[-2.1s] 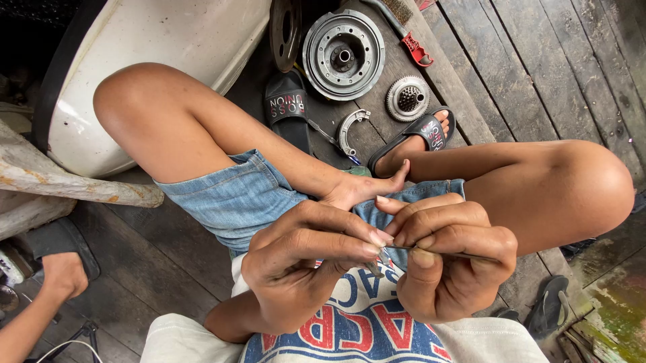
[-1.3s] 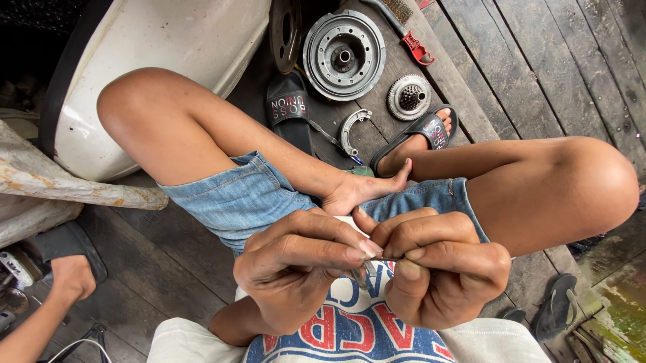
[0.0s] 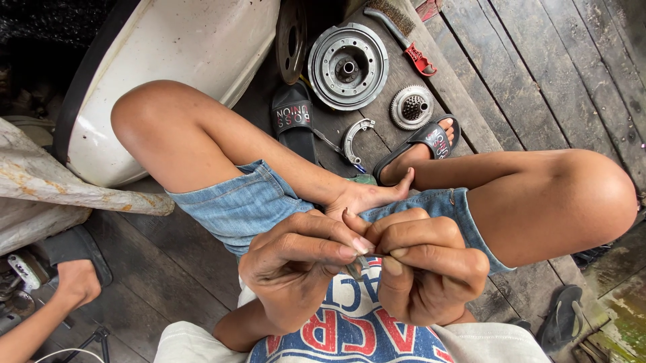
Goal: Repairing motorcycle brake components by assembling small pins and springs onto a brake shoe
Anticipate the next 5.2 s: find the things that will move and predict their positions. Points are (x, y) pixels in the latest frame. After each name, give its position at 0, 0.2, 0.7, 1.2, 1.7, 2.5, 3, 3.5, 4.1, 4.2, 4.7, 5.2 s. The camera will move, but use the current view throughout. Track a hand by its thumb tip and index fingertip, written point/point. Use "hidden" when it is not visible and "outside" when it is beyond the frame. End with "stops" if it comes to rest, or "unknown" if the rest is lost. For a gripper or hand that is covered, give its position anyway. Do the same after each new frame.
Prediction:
small grey metal clip piece: (356, 266) (356, 265) (358, 267) (360, 267) (366, 271) (365, 268) (363, 269) (362, 290) (371, 297) (367, 297) (364, 276) (363, 284)
thin dark metal blade tool: (384, 256) (383, 263) (385, 260) (386, 263) (387, 275) (385, 270) (389, 267) (386, 281) (392, 284) (388, 290) (381, 283) (388, 291)
left hand: (346, 258)/(348, 259) (347, 261)/(345, 260) (350, 262)/(349, 259) (348, 263)/(349, 261) (352, 265)/(349, 267) (353, 262)/(354, 260) (354, 266)/(356, 258) (334, 275)/(353, 283) (328, 280)/(365, 288) (332, 277)/(360, 284) (344, 268)/(355, 268) (341, 266)/(351, 275)
right hand: (393, 257)/(400, 268) (389, 266)/(399, 265) (394, 263)/(404, 264) (393, 263)/(409, 266) (393, 288)/(405, 284) (387, 270)/(392, 265) (398, 270)/(409, 271) (394, 283)/(403, 281) (395, 286)/(400, 277) (398, 299)/(404, 288) (397, 303)/(402, 296) (409, 306)/(407, 298)

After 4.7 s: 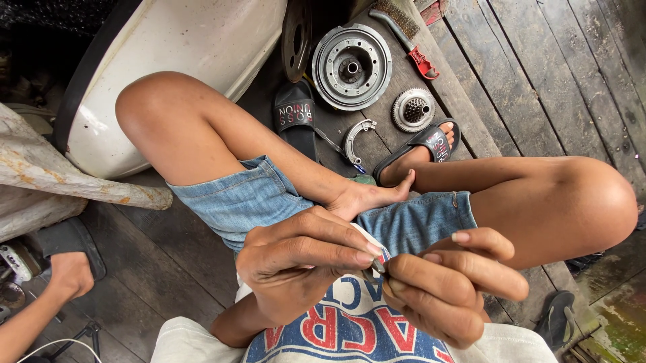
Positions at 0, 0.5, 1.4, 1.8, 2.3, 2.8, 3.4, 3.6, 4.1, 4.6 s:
small grey metal clip piece: (374, 270) (373, 278) (374, 284) (376, 286) (373, 283) (380, 290) (382, 290) (380, 291) (382, 291) (384, 300)
thin dark metal blade tool: (389, 278) (395, 287) (425, 312) (426, 318) (429, 308) (433, 326) (435, 323) (444, 321) (433, 329) (438, 329)
left hand: (354, 262)/(365, 262) (351, 260)/(361, 268) (352, 273)/(366, 271) (350, 272)/(366, 276) (353, 268)/(363, 271) (354, 270)/(370, 279) (361, 277)/(373, 278) (361, 275)/(370, 278) (357, 278)/(372, 281) (357, 279)/(375, 290)
right hand: (405, 299)/(409, 292) (417, 301)/(413, 294) (412, 297)/(410, 294) (411, 309)/(404, 293) (392, 294)/(403, 273) (409, 313)/(412, 298) (396, 298)/(409, 297) (405, 310)/(413, 301) (398, 307)/(413, 302) (424, 314)/(416, 308)

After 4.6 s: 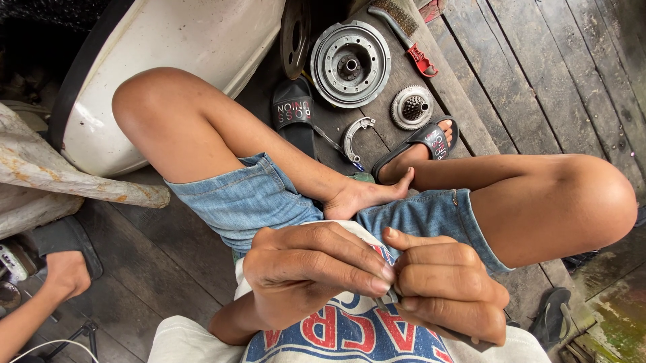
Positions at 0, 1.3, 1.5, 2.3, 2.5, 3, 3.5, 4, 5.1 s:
small grey metal clip piece: (387, 297) (388, 281) (389, 282) (388, 286) (387, 279) (379, 274) (370, 269) (373, 267) (378, 262)
thin dark metal blade tool: (440, 327) (438, 323) (438, 322) (440, 325) (434, 321) (420, 297) (408, 288) (405, 276) (406, 265)
left hand: (359, 276)/(377, 288) (365, 271)/(378, 272) (367, 271)/(380, 271) (359, 269)/(379, 276) (365, 273)/(373, 270) (366, 271)/(364, 270) (355, 269)/(308, 277) (359, 263)/(309, 270) (362, 257)/(315, 277)
right hand: (426, 312)/(417, 306) (387, 296)/(413, 298) (384, 298)/(417, 300) (394, 300)/(415, 300) (388, 306)/(409, 293) (396, 274)/(407, 276) (389, 274)/(408, 274) (391, 252)/(403, 273) (403, 251)/(408, 268)

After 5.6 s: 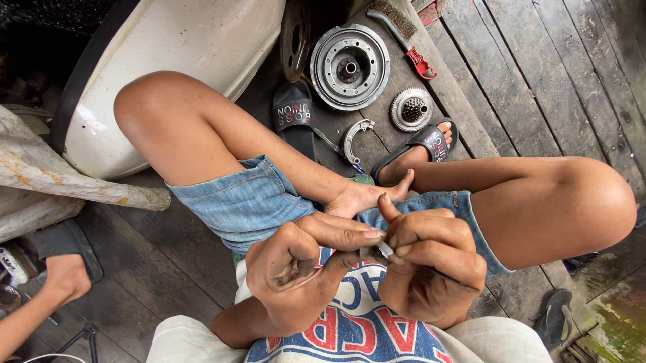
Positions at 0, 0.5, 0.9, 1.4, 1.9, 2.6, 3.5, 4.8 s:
small grey metal clip piece: (374, 251) (371, 248) (369, 247) (369, 247) (372, 255) (375, 259) (368, 249) (387, 299)
thin dark metal blade tool: (399, 257) (395, 252) (394, 251) (394, 249) (397, 259) (400, 268) (392, 253) (502, 229)
left hand: (362, 249)/(313, 270) (360, 245)/(311, 267) (361, 242)/(312, 267) (366, 239)/(316, 256) (369, 254)/(314, 266) (366, 256)/(311, 270) (360, 241)/(310, 263) (382, 293)/(321, 290)
right hand: (399, 245)/(402, 259) (393, 236)/(399, 256) (396, 242)/(399, 256) (394, 241)/(400, 253) (399, 251)/(404, 262) (401, 265)/(415, 277) (394, 251)/(398, 254) (488, 233)/(498, 233)

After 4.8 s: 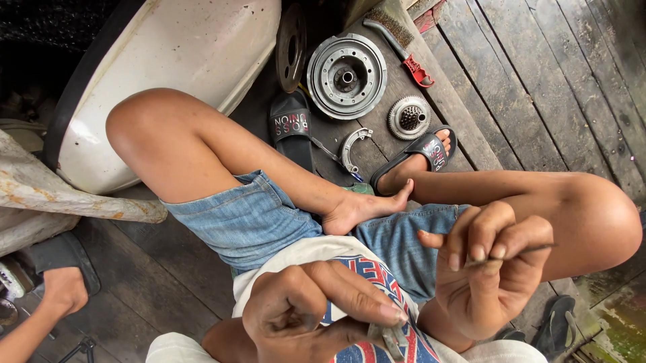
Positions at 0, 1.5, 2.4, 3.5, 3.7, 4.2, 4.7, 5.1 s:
small grey metal clip piece: (388, 337) (390, 301) (393, 300) (391, 305) (390, 308) (394, 309) (389, 293) (378, 286)
thin dark metal blade tool: (507, 255) (444, 343) (442, 356) (441, 358) (441, 360) (445, 359) (443, 331) (436, 300)
left hand: (383, 329)/(318, 326) (367, 297)/(367, 299) (376, 295)/(374, 301) (376, 300)/(372, 306) (378, 303)/(372, 308) (379, 304)/(373, 309) (388, 313)/(368, 286) (372, 294)/(360, 274)
right hand: (492, 261)/(502, 259) (410, 314)/(420, 311) (408, 319)/(411, 316) (401, 315)/(415, 317) (409, 324)/(423, 321) (419, 337)/(425, 325) (410, 311)/(419, 299) (435, 306)/(470, 305)

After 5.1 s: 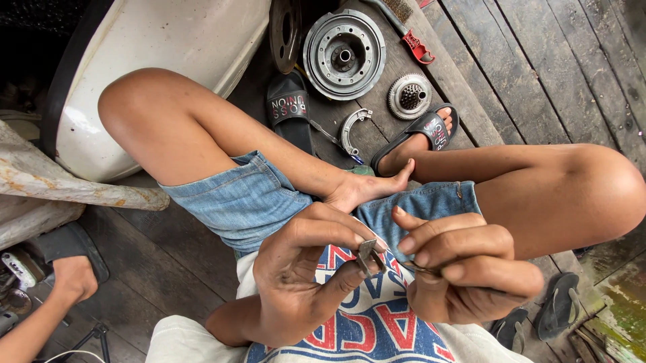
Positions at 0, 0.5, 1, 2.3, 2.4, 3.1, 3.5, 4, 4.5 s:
thin dark metal blade tool: (429, 270) (447, 245) (406, 248) (401, 243) (392, 250) (396, 240) (399, 242) stops
left hand: (364, 265)/(351, 245) (376, 264)/(373, 232) (364, 261)/(365, 236) (364, 257)/(373, 233) (366, 252)/(371, 233) (360, 248)/(368, 232) (359, 252)/(370, 235) (362, 252)/(371, 236) (364, 259)/(375, 236)
right hand: (428, 276)/(463, 274) (416, 242)/(430, 241) (407, 244)/(413, 249) (404, 245)/(411, 251) (399, 249)/(403, 254) (400, 240)/(412, 244) (404, 241)/(416, 245) (400, 245)/(408, 258) (406, 243)/(414, 252)

